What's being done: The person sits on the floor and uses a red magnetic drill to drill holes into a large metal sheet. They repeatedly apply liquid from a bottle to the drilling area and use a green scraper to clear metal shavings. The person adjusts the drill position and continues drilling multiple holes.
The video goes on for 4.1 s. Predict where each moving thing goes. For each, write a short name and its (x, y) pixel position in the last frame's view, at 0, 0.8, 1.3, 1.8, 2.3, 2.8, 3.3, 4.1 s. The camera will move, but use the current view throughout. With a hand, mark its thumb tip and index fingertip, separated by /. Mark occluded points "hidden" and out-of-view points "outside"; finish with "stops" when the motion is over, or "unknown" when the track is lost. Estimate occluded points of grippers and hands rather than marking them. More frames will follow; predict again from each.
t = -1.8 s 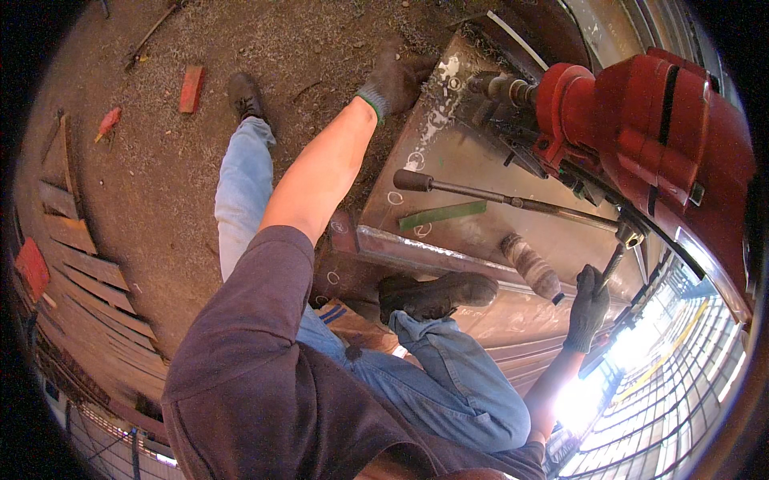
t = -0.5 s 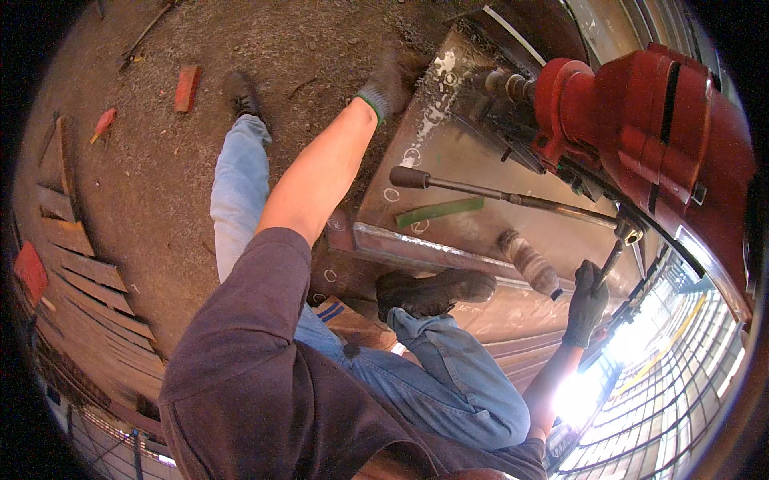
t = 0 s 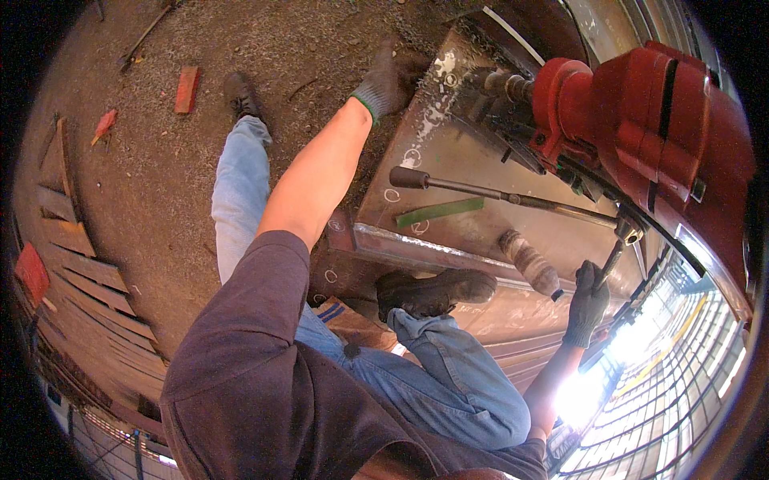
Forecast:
metal drill feed handle with black grips: (626, 228) (628, 230) (626, 225) (626, 223) (623, 218) (621, 200) (606, 162) (634, 356)
left hand: (411, 46)/(437, 61) (411, 49)/(448, 59) (386, 54)/(402, 62) (398, 36)/(431, 48) (400, 36)/(429, 50) (361, 66)/(364, 70) (333, 88)/(324, 81) (670, 430)/(656, 342)
right hand: (588, 266)/(584, 269) (587, 266)/(585, 268) (585, 264)/(585, 266) (585, 265)/(585, 266) (585, 264)/(585, 264) (587, 258)/(590, 255) (590, 265)/(598, 252) (666, 386)/(689, 366)

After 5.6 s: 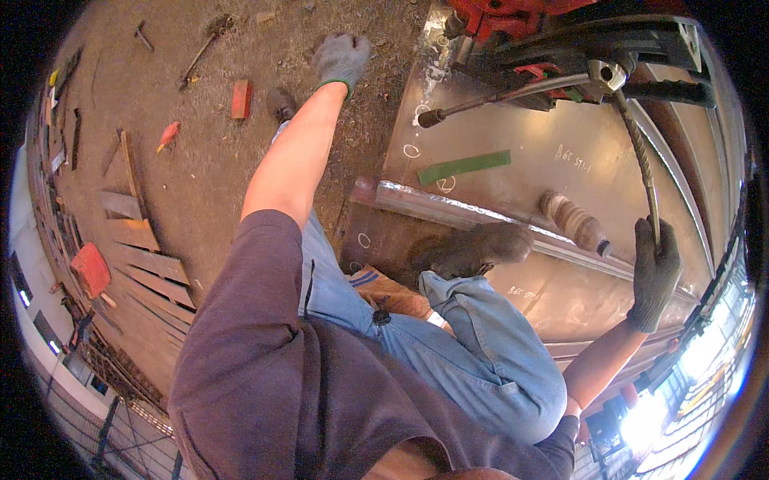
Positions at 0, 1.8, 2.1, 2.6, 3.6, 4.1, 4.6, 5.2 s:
metal drill feed handle with black grips: (608, 76) (659, 152) (628, 108) (633, 99) (579, 38) (587, 40) (575, 37) (578, 38)
right hand: (644, 225)/(649, 225) (643, 220)/(669, 194) (608, 211)/(627, 190) (641, 207)/(648, 195) unknown

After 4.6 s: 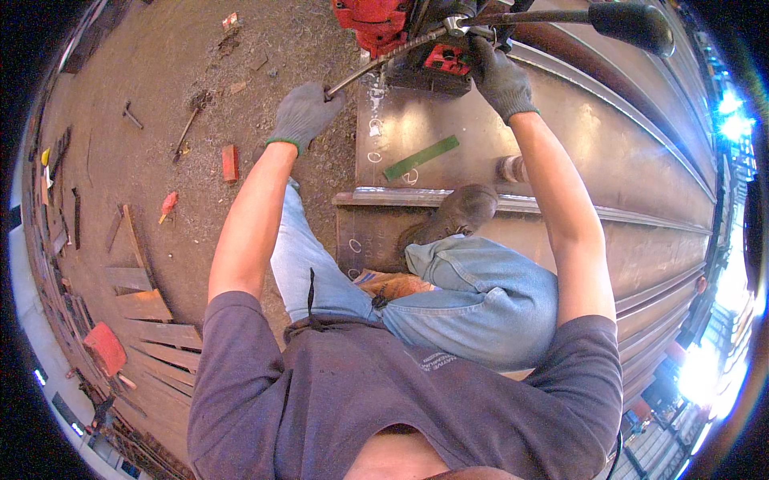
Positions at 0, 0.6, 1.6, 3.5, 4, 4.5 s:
metal drill feed handle with black grips: (454, 25) (454, 25) (455, 30) (416, 35) (429, 50) (428, 51)
left hand: (342, 96)/(318, 102) (344, 98)/(320, 103) (315, 48)/(287, 47) (352, 87)/(333, 86) (361, 83)/(341, 85) (362, 83)/(343, 86)
right hand: (475, 64)/(476, 40) (476, 61)/(473, 38) (590, 77)/(603, 84) unknown

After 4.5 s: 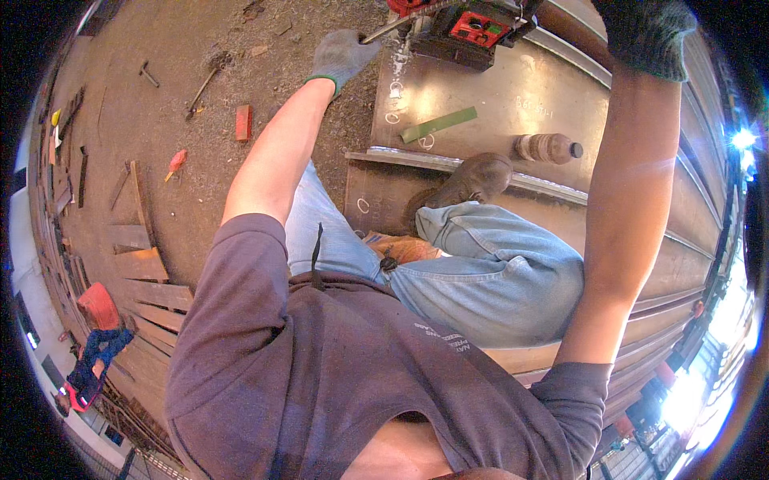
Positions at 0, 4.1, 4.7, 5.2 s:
metal drill feed handle with black grips: (447, 4) (434, 0) (436, 0) (410, 12)

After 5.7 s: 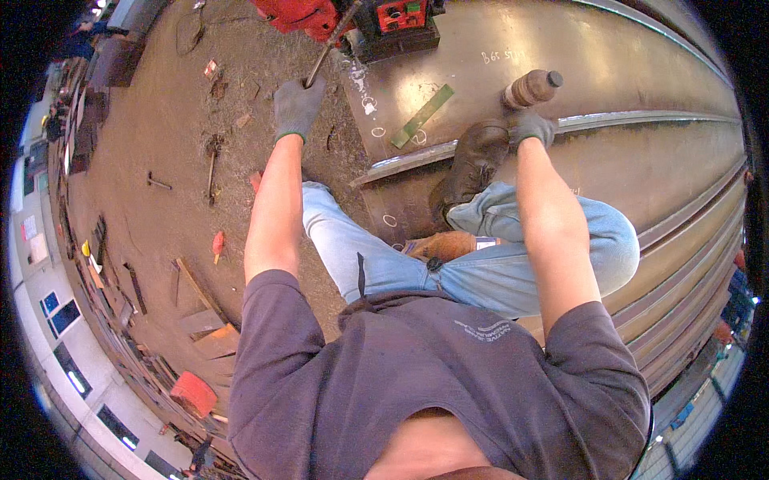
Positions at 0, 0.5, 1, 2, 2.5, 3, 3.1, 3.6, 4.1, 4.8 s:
metal drill feed handle with black grips: (348, 17) (348, 7) (340, 17) (333, 44) (329, 52) (332, 48) (329, 47) (331, 47) (331, 49) (331, 37)
dirty plastic bottle with dark cap: (531, 90) (530, 86) (510, 57) (385, 166) (383, 167) (381, 171) (377, 171) (373, 169) (376, 171) (387, 172)
right hand: (521, 123)/(529, 120) (509, 71)/(545, 84) (533, 50)/(539, 44) (379, 115)/(371, 129) (386, 111)/(371, 132) (381, 114)/(365, 135) (381, 113)/(365, 135) (374, 128)/(374, 133) (369, 132)/(367, 134) (372, 124)/(360, 136)

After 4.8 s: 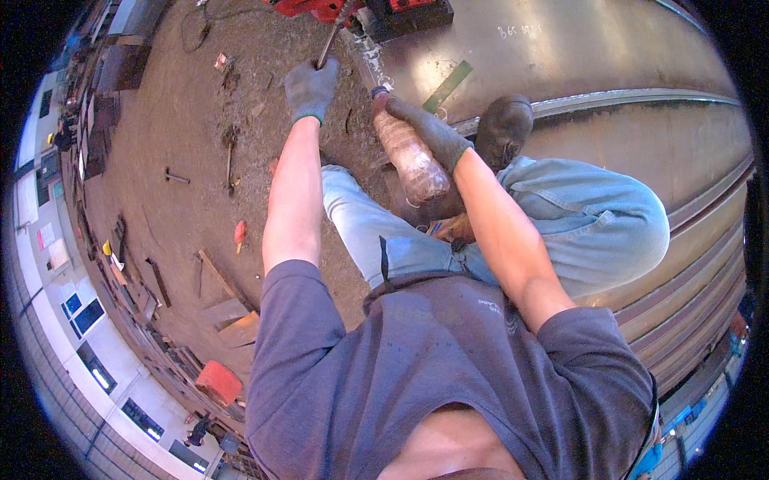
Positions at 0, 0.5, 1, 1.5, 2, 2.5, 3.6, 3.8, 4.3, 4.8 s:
metal drill feed handle with black grips: (342, 17) (322, 9) (335, 13) (340, 19) (339, 21) (339, 22) (342, 34) (343, 34) (346, 27) (347, 29)
left hand: (333, 58)/(320, 73) (295, 61)/(276, 73) (322, 64)/(308, 80) (331, 60)/(317, 73) (330, 60)/(316, 72) (330, 59)/(316, 72) (338, 63)/(324, 73) stops
right hand: (391, 102)/(379, 115) (380, 137)/(397, 118) (386, 132)/(404, 109) (382, 105)/(375, 110) (386, 104)/(378, 114) (388, 102)/(378, 111) (388, 101)/(383, 119) (389, 102)/(382, 119) (392, 121)/(406, 107) (394, 123)/(408, 106)

